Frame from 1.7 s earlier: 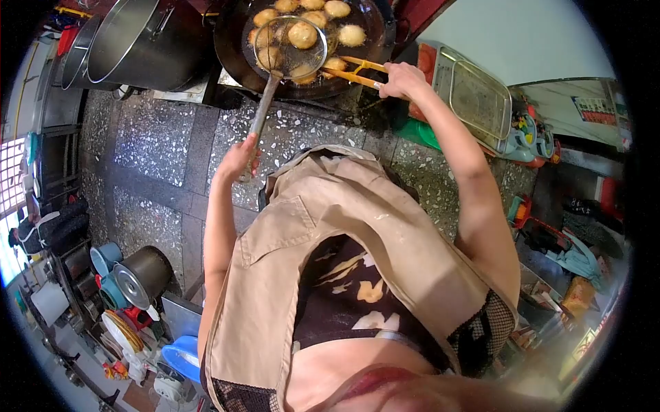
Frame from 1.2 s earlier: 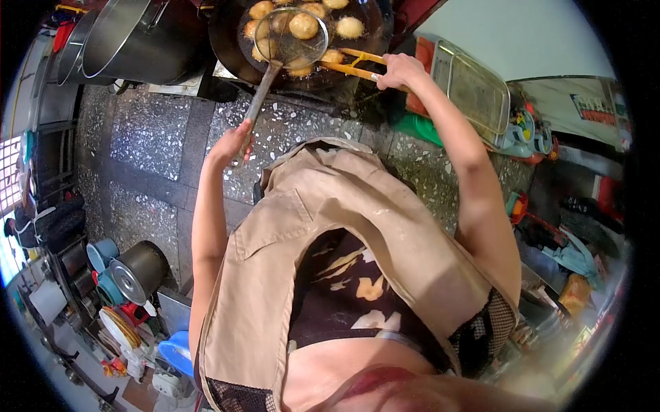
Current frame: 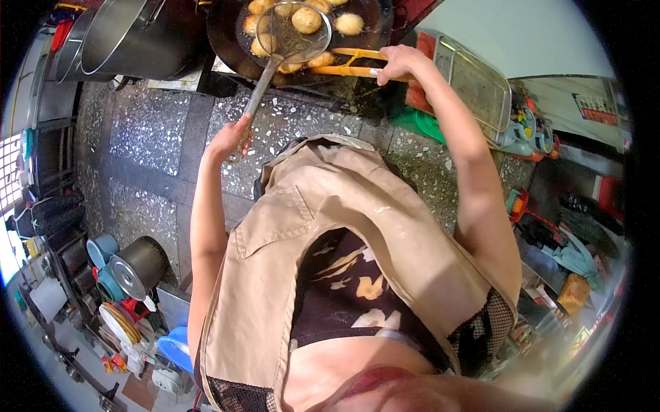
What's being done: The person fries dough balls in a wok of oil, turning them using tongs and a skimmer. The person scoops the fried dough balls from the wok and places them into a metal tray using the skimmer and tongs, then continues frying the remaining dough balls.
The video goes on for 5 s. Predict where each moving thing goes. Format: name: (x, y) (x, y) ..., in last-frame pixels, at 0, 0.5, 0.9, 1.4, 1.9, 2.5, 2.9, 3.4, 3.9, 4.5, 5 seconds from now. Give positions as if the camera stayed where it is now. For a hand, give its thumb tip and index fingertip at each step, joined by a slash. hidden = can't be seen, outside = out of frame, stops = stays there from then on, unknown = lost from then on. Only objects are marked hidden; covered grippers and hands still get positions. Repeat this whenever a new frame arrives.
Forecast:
bamboo tongs: (356, 62) (384, 51) (367, 58) (355, 63) (348, 54) (320, 47) (325, 56) (339, 46) (331, 45) (382, 44) (384, 49)
pale golden dough ball: (306, 20) (305, 20) (305, 19) (306, 18) (306, 18) (296, 38) (292, 44) (304, 26) (302, 29) (346, 30) (343, 47)
right hand: (384, 81)/(387, 59) (393, 78)/(408, 64) (364, 90)/(382, 77) (360, 108)/(386, 81) (356, 79)/(368, 73) (336, 76)/(351, 55) (348, 83)/(358, 53) (345, 65)/(358, 61) (338, 60)/(353, 57) (410, 65)/(410, 40) (425, 64)/(414, 35)

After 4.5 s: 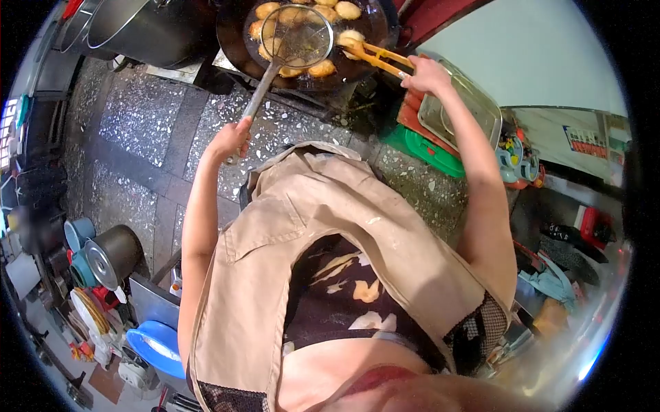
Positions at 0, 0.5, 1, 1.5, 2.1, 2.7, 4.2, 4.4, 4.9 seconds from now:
bamboo tongs: (384, 60) (385, 65) (370, 62) hidden hidden hidden (360, 68) stops
pale golden dough ball: (351, 42) (346, 58) (345, 55) hidden hidden hidden (345, 54) stops
left hand: (250, 116)/(247, 140) (249, 117)/(247, 140) (249, 115)/(246, 139) (262, 101)/(255, 126) (301, 93)/(286, 115) (274, 98)/(262, 120) (250, 115)/(246, 136) stops
right hand: (408, 83)/(411, 60) (423, 84)/(416, 55) (396, 81)/(400, 64) (393, 62)/(384, 60) (368, 86)/(376, 81) (386, 81)/(385, 83) (381, 93)/(392, 79) stops

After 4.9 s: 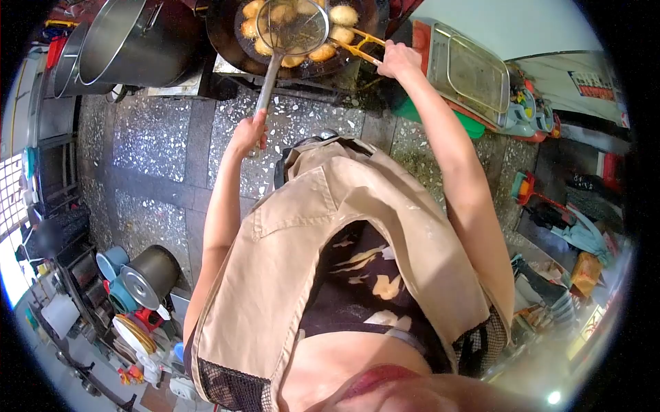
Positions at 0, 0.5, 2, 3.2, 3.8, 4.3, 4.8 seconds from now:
wire mesh skimmer: (278, 54) (278, 53) (278, 53) (277, 52) (276, 50) (262, 51) (230, 57)
left hand: (263, 109)/(263, 132) (264, 108)/(263, 129) (264, 109)/(264, 130) (268, 110)/(267, 132) (268, 113)/(269, 133) (270, 127)/(274, 143) (253, 125)/(260, 138)

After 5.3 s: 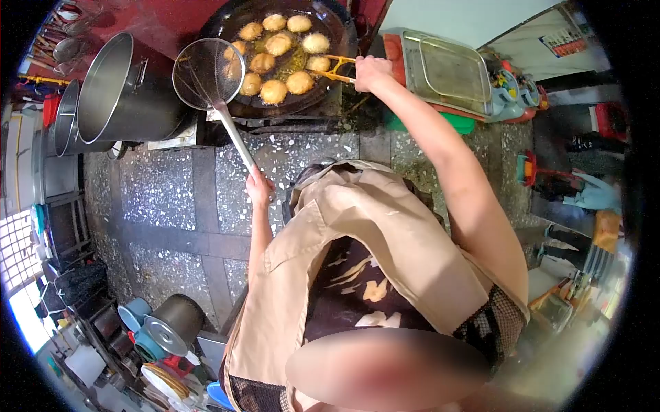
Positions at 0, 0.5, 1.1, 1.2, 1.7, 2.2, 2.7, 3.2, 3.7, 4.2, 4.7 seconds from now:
bamboo tongs: (336, 69) (342, 62) (318, 30) (315, 32) (325, 26) (291, 25) (313, 22) (312, 21) (306, 16) (287, 49) (312, 43)
pale golden dough ball: (319, 64) (320, 61) (311, 36) stops
golden dough ball: (316, 43) (316, 43) (316, 43) (293, 20) (301, 21) stops
golden dough ball: (299, 24) (299, 24) (299, 24) (299, 24) (299, 24) (299, 24) (282, 13) stops
golden dough ball: (278, 44) (278, 44) (278, 44) (278, 44) (278, 44) (278, 44) (278, 44) (278, 44) (278, 44) (261, 44) (273, 36)
right hand: (362, 81)/(366, 64) (369, 80)/(373, 59) (334, 45)/(339, 23) (326, 48)/(337, 38) (350, 42)/(354, 20) (312, 31)/(311, 13) (339, 30)/(333, 15) (335, 25)/(332, 13) (333, 29)/(331, 9) (305, 65)/(309, 39) (312, 48)/(319, 57)

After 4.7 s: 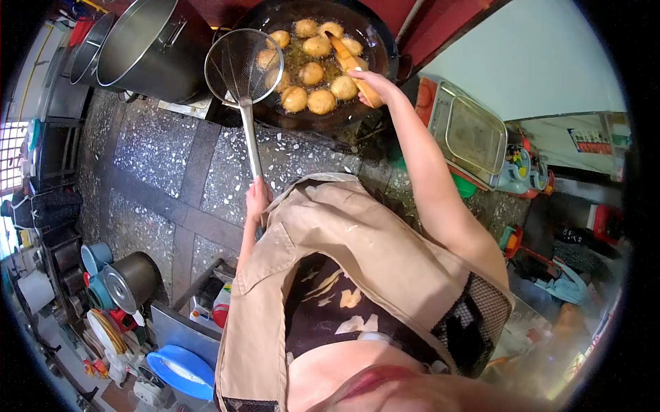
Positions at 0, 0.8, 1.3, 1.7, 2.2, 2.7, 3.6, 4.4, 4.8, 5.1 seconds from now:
wire mesh skimmer: (245, 103) (239, 108) (234, 103) (205, 101) (204, 111) (218, 104) (218, 107) (218, 106) (225, 104) (227, 99)
bamboo tongs: (352, 68) (323, 44) (347, 60) (303, 59) (309, 63) (334, 72) (320, 85) (300, 86) (339, 112) (322, 126)
golden dough ball: (317, 46) (317, 52) (326, 62) stops
left hand: (257, 177)/(267, 191) (253, 184)/(260, 196) (251, 178)/(262, 189) (237, 183)/(250, 194) (239, 186)/(253, 195) (244, 181)/(257, 191) (247, 187)/(259, 196) (246, 185)/(259, 196) (250, 182)/(261, 193) (249, 178)/(261, 189)
right hand: (349, 74)/(354, 83) (331, 63)/(343, 52) (353, 57)/(346, 78) (313, 81)/(332, 63) (305, 57)/(300, 77) (336, 90)/(344, 87) (321, 85)/(320, 103) (300, 93)/(306, 103) (345, 115)/(344, 132) (324, 123)/(323, 147)

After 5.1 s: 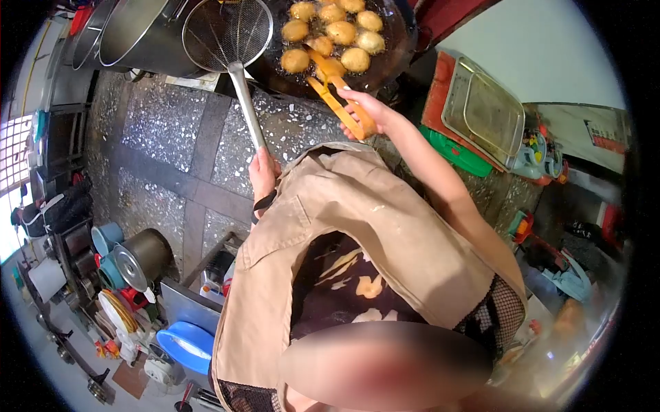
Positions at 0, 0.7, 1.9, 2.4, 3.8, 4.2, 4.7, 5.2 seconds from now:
wire mesh skimmer: (235, 68) (241, 71) (258, 70) (254, 72) (271, 68) (290, 68) (250, 68) (258, 70)
bamboo tongs: (337, 95) (346, 75) (412, 75) (412, 74) (406, 67) (351, 65) (411, 75) (401, 79)
pale golden dough ball: (370, 42) (370, 42) (370, 42) (370, 42) (368, 27) (312, 33) (265, 34) (270, 35)
left hand: (260, 148)/(273, 160) (263, 148)/(276, 161) (275, 144)/(282, 155) (275, 142)/(284, 149) (276, 141)/(285, 152) (285, 142)/(293, 154) (257, 138)/(268, 151) (257, 138)/(271, 153)
right hand: (339, 91)/(338, 116) (352, 70)/(342, 97) (419, 78)/(401, 90) (416, 79)/(402, 88) (416, 91)/(424, 79) (371, 100)/(389, 71) (402, 99)/(413, 93) (394, 103)/(405, 98)

